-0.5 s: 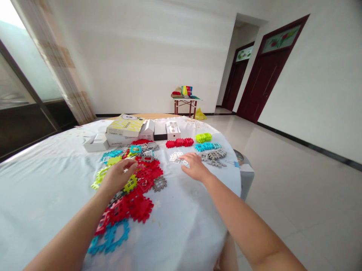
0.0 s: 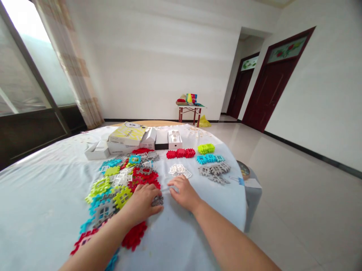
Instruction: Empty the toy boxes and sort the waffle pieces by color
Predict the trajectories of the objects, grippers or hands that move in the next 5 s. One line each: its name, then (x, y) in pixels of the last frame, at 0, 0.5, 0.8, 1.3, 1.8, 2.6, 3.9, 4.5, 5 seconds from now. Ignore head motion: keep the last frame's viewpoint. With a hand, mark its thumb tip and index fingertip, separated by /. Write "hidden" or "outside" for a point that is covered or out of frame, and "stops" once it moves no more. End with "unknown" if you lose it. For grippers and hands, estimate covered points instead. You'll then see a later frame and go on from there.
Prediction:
gray waffle piece: (157, 200) (157, 202) (159, 199) (160, 189) (187, 167) hidden hidden hidden hidden
left hand: (162, 209)/(163, 199) (158, 211)/(163, 198) (159, 206)/(159, 203) (159, 188)/(158, 189) (185, 164)/(183, 169) (168, 155)/(166, 157) (143, 198)/(141, 196) (126, 180)/(126, 178) (128, 183)/(129, 175)
right hand: (171, 190)/(166, 187) (172, 190)/(167, 190) (173, 189)/(168, 189) (173, 189)/(170, 188) (174, 187)/(171, 186) (179, 186)/(175, 183) (180, 192)/(177, 192) stops

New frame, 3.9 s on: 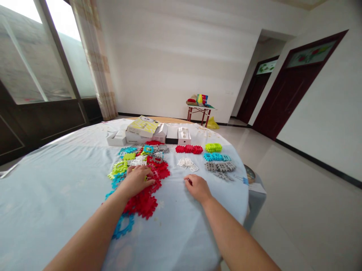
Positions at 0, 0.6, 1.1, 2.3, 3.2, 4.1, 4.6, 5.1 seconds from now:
white window insert: hidden (140, 164) (142, 164) (153, 161) hidden hidden hidden hidden
white window insert: hidden hidden hidden hidden (140, 164) (145, 159) (182, 156) hidden
left hand: (155, 180)/(153, 179) (142, 164)/(141, 163) (143, 167)/(143, 161) (159, 163)/(158, 162) (140, 168)/(140, 165) (148, 157)/(147, 159) (184, 156)/(182, 151) (137, 159)/(136, 159)

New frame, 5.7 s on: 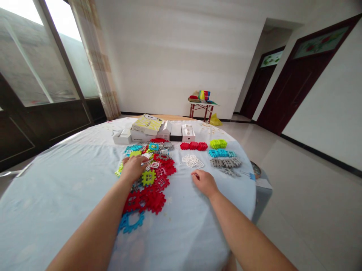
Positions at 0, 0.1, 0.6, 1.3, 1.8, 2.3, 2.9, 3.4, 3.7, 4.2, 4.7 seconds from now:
blue waffle frame: (154, 147) (154, 147) (154, 147) (154, 147) (154, 147) (154, 147) (154, 147) (164, 151) (159, 151) (165, 152) (181, 143)
white window insert: (146, 163) (146, 163) (176, 155) hidden hidden hidden hidden hidden hidden hidden hidden
red waffle piece: (156, 201) (156, 201) (156, 201) (156, 201) (156, 192) (158, 180) (156, 179) (156, 179) (156, 179) hidden hidden
lime green waffle piece: (148, 178) (148, 178) (150, 177) (152, 176) hidden hidden (148, 165) (148, 165) (148, 165) (148, 165) hidden
left hand: (148, 164)/(149, 162) (149, 162)/(148, 163) (181, 156)/(177, 158) (160, 180)/(162, 171) (163, 195)/(167, 176) (166, 171)/(165, 160) (154, 153)/(153, 152) (161, 151)/(158, 156) (162, 154)/(158, 155) (166, 157)/(160, 160) (187, 147)/(183, 138)

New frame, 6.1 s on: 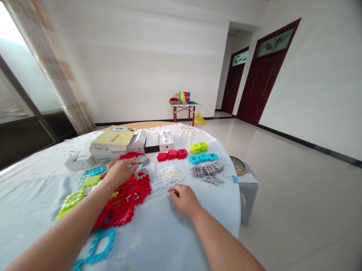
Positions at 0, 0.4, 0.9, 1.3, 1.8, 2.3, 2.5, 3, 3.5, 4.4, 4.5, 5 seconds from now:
gray waffle frame: (141, 173) (141, 173) (140, 180) (142, 190) (143, 188) (184, 166) (196, 167) hidden hidden hidden hidden hidden
white window insert: hidden hidden hidden hidden hidden hidden hidden hidden hidden (110, 185) (109, 185) (151, 181)
left hand: (139, 165)/(138, 165) (142, 177)/(143, 175) (137, 174)/(136, 179) (139, 184)/(133, 192) (145, 195)/(139, 187) (187, 173)/(181, 165) (199, 171)/(193, 162) (160, 177)/(159, 172) (123, 187)/(125, 183) (113, 191)/(116, 190) (111, 188)/(114, 188) (152, 182)/(154, 183)
right hand: (172, 193)/(168, 193) (174, 192)/(170, 192) (175, 192)/(171, 191) (185, 187)/(182, 187) (195, 188)/(193, 189) (195, 188)/(193, 187) (195, 188)/(192, 187) (195, 188)/(192, 190) (184, 181)/(182, 181) (184, 185)/(181, 185) stops

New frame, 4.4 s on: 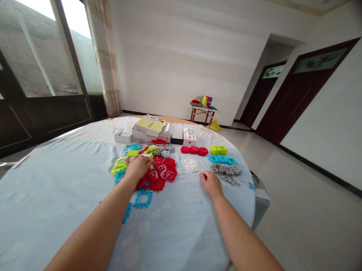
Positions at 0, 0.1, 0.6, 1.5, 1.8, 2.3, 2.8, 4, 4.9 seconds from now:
white window insert: (149, 158) (149, 158) (181, 163) hidden hidden hidden hidden hidden hidden
white window insert: hidden hidden hidden hidden hidden hidden (136, 163) hidden (166, 153)
left hand: (151, 163)/(152, 164) (151, 160)/(151, 162) (182, 164)/(181, 166) (143, 162)/(144, 163) (140, 163)/(141, 163) (129, 159)/(131, 159) (139, 165)/(140, 164) (133, 158)/(134, 162) (167, 155)/(166, 156)
right hand: (203, 176)/(200, 175) (203, 176)/(200, 175) (203, 176)/(200, 175) (202, 171)/(199, 171) (198, 172)/(196, 171) (198, 173)/(196, 172) (198, 173)/(195, 172) (197, 174)/(194, 172) (199, 171)/(195, 170)

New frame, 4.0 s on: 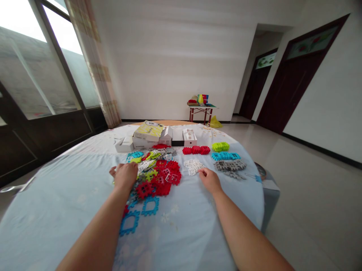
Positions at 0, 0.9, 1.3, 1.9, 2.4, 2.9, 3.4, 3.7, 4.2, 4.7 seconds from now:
white window insert: hidden hidden hidden (138, 167) (162, 170) hidden hidden hidden hidden hidden
white window insert: hidden hidden hidden hidden hidden hidden (143, 165) (143, 166) (143, 166) (146, 156)
left hand: (136, 166)/(137, 170) (169, 159)/(168, 159) (137, 164)/(136, 164) (137, 165)/(138, 167) (163, 168)/(163, 170) (166, 159)/(164, 159) (142, 168)/(141, 166) (143, 171)/(141, 168) (144, 170)/(144, 167) (149, 157)/(147, 160)

